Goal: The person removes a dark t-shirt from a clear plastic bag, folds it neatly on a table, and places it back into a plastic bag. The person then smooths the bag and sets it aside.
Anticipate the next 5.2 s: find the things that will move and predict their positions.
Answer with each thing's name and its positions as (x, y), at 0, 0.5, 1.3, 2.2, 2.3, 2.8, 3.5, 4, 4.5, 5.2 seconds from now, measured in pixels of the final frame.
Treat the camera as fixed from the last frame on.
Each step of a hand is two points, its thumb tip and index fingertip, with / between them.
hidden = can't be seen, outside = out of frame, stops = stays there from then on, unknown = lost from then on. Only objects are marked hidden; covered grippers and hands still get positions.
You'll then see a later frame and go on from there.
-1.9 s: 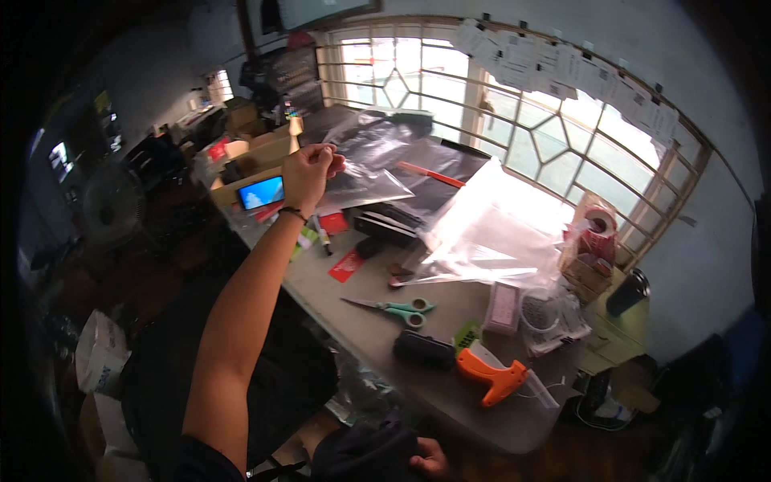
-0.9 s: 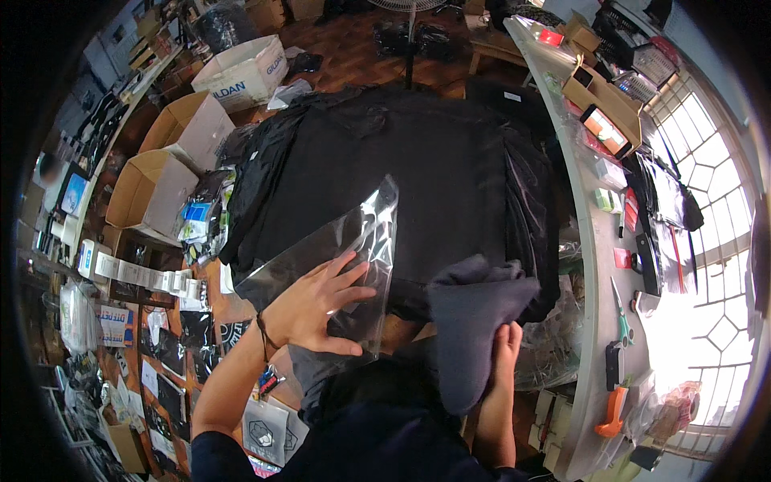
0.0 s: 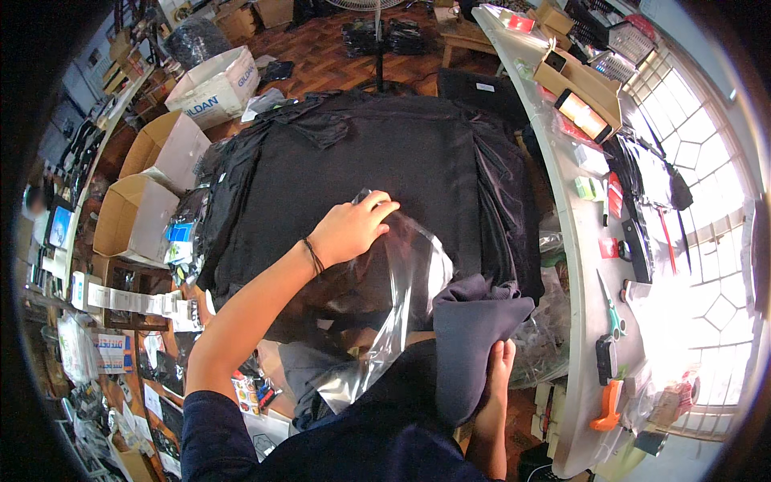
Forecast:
dark folded t-shirt: (472, 340) (474, 336) (315, 328) (253, 317) (334, 276) (375, 240) (284, 352) (299, 304) (407, 259) (391, 207)
clear plastic bag: (379, 295) (370, 312) (217, 359) (164, 390) (193, 359) (229, 380) (215, 389) (208, 224) (377, 165) (361, 200)
left hand: (387, 230)/(388, 214) (388, 242)/(390, 229) (247, 286)/(253, 259) (114, 327)/(110, 325) (170, 294)/(170, 297) (202, 342)/(202, 336) (232, 323)/(224, 315) (389, 256)/(397, 235) (534, 267)/(538, 258) (504, 262)/(524, 237)
right hand: (495, 343)/(490, 329) (491, 333)/(487, 323) (353, 313)/(317, 261) (268, 280)/(266, 281) (310, 262)/(312, 257) (397, 220)/(380, 214) (315, 344)/(312, 306) (330, 276)/(320, 241) (457, 234)/(461, 202) (431, 268)/(414, 241)

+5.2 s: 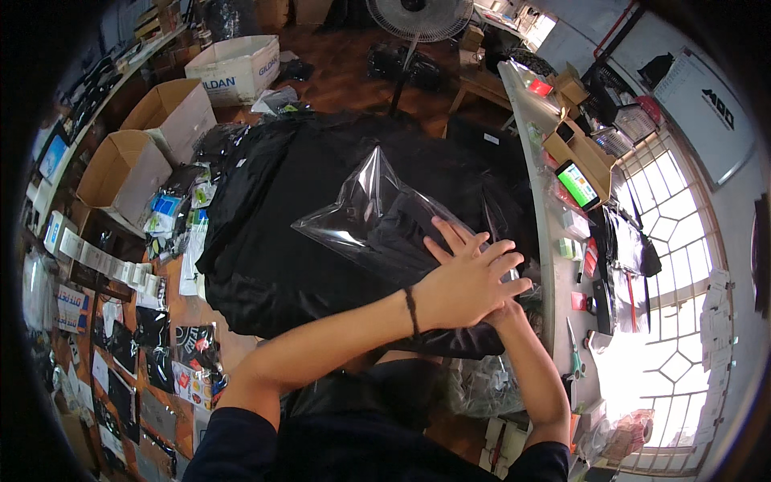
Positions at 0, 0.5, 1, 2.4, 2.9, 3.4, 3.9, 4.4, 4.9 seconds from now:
dark folded t-shirt: (407, 235) (421, 274) (419, 271) (433, 268) (428, 278) (528, 232) (461, 254) (466, 256) (461, 265)
clear plastic bag: (385, 223) (394, 249) (403, 261) (425, 261) (416, 267) (517, 240) (451, 267) (460, 270) (456, 277)
left hand: (502, 300)/(522, 283) (391, 290)/(405, 264) (354, 292)/(358, 253) (404, 210)/(419, 187) (454, 252)/(443, 231) (463, 242)/(454, 209) (373, 235)/(386, 214) (376, 231)/(384, 209) (355, 244)/(339, 179)
right hand: (431, 296)/(420, 270) (437, 285)/(419, 266) (414, 337)/(402, 288) (492, 335)/(495, 328) (409, 329)/(397, 329) (537, 310)/(541, 288) (552, 291)/(533, 261) (537, 289)/(536, 264) (542, 300)/(549, 262)

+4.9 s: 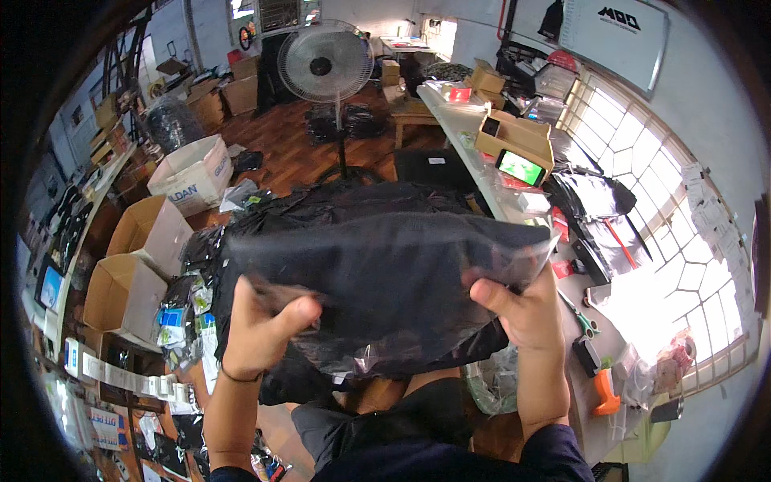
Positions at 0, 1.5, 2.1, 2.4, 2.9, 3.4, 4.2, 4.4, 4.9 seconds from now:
dark folded t-shirt: (392, 283) (362, 264) (367, 295) (369, 295) (373, 299) (365, 295) (370, 264) (388, 297) (366, 240)
clear plastic bag: (392, 293) (363, 269) (369, 307) (370, 307) (374, 310) (366, 305) (374, 259) (385, 276) (368, 252)
left hand: (310, 296)/(289, 255) (314, 353)/(330, 324) (359, 287)/(349, 258) (354, 275)/(344, 249) (354, 265)/(345, 237) (326, 280)/(333, 257) (275, 241)/(293, 237) (275, 125)/(290, 142) (308, 304)/(316, 290)
right hand: (466, 283)/(469, 251) (431, 358)/(421, 333) (382, 290)/(393, 253) (372, 263)/(381, 234) (366, 257)/(373, 227) (406, 265)/(399, 242) (501, 211)/(489, 209) (471, 116)/(458, 125) (462, 283)/(455, 275)

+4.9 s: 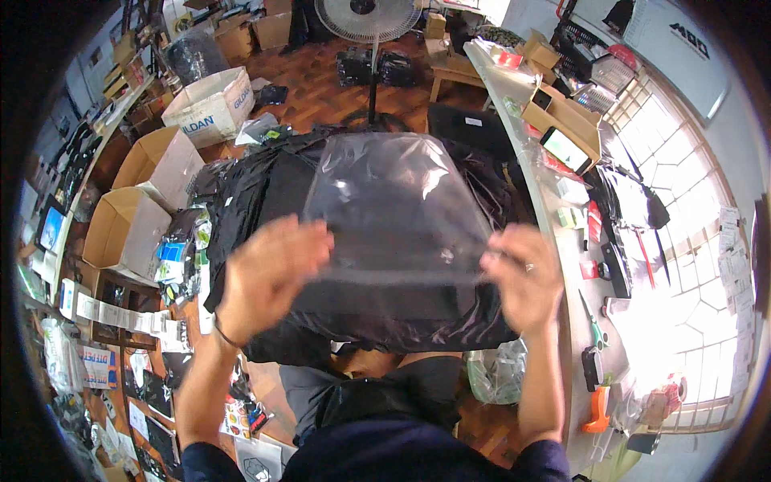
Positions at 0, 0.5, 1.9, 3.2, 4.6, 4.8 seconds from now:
dark folded t-shirt: (392, 199) (381, 243) (382, 245) (370, 249) (377, 254) (378, 253)
clear plastic bag: (392, 214) (381, 258) (380, 266) (372, 270) (380, 275) (381, 275)
left hand: (311, 267)/(323, 251) (325, 328)/(339, 315) (328, 361)/(333, 356) (295, 341)/(303, 353) (296, 351)/(303, 354) (278, 354)/(288, 352)
right hand: (491, 269)/(487, 258) (446, 332)/(440, 320) (334, 359)/(333, 353) (475, 370)/(474, 367) (509, 369)/(533, 344) (510, 402)/(538, 377)

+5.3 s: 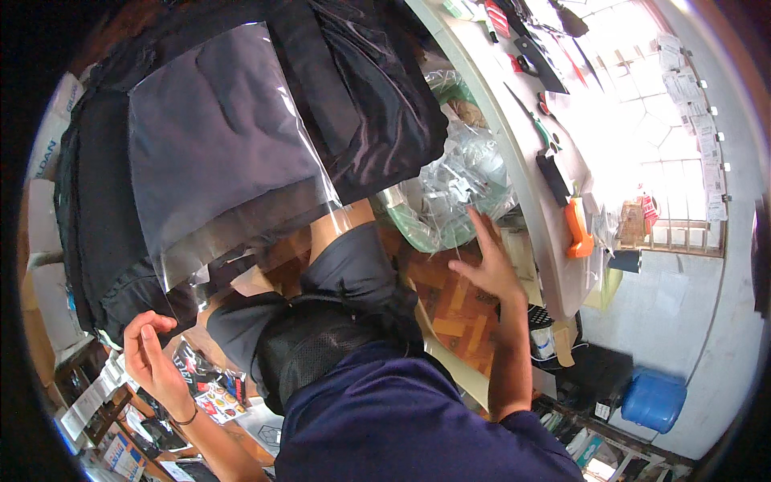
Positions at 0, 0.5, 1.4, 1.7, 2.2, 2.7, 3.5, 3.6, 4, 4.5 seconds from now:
dark folded t-shirt: (220, 127) (220, 127) (223, 140) (228, 146) (233, 147) (231, 147) (228, 149) (229, 147) (233, 143) (230, 139)
left hand: (142, 327)/(150, 312) (184, 280)/(175, 249) (171, 274)/(170, 267) (179, 279)/(179, 269) (162, 263)/(176, 266) (152, 239)/(172, 258) (140, 256)/(143, 247) (140, 249)/(149, 244) (167, 232)/(162, 252) (217, 174)/(194, 120)
right hand: (454, 263)/(468, 214) (334, 203)/(330, 172) (340, 198)/(332, 198) (344, 196)/(339, 196) (343, 173)/(337, 182) (333, 161)/(331, 183) (323, 158)/(331, 178) (327, 153)/(333, 175) (330, 151)/(337, 161) (252, 146)/(228, 95)

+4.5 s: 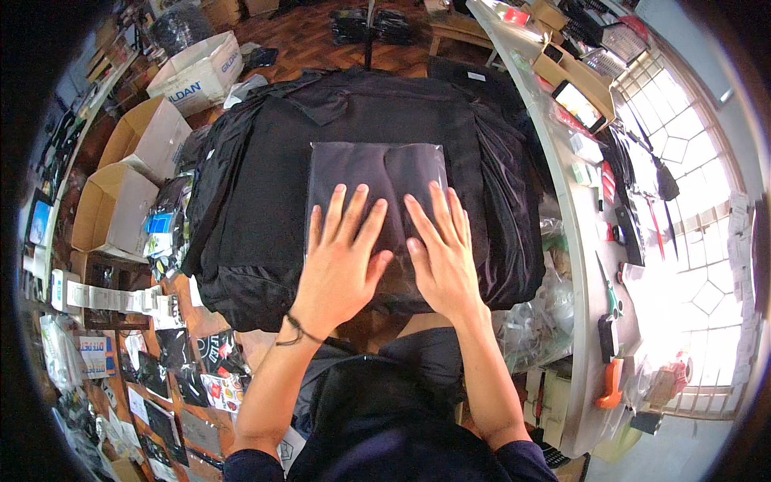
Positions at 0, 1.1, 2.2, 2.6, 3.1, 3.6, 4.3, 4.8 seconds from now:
dark folded t-shirt: (383, 217) (369, 226) (374, 224) (380, 220) (377, 216) (378, 217) stops
left hand: (381, 250)/(382, 202) (373, 176)/(373, 142) (373, 177)/(370, 146) (378, 162)/(365, 137) (431, 210)/(431, 184) (430, 211)/(432, 185) (434, 196)/(439, 165) (436, 210)/(445, 170)
right hand: (413, 243)/(412, 198) (380, 155)/(388, 138) (381, 156)/(391, 136) (478, 191)/(467, 181) (455, 271)/(455, 269) (464, 267)/(457, 272) (480, 244)/(473, 234) (344, 183)/(385, 148)

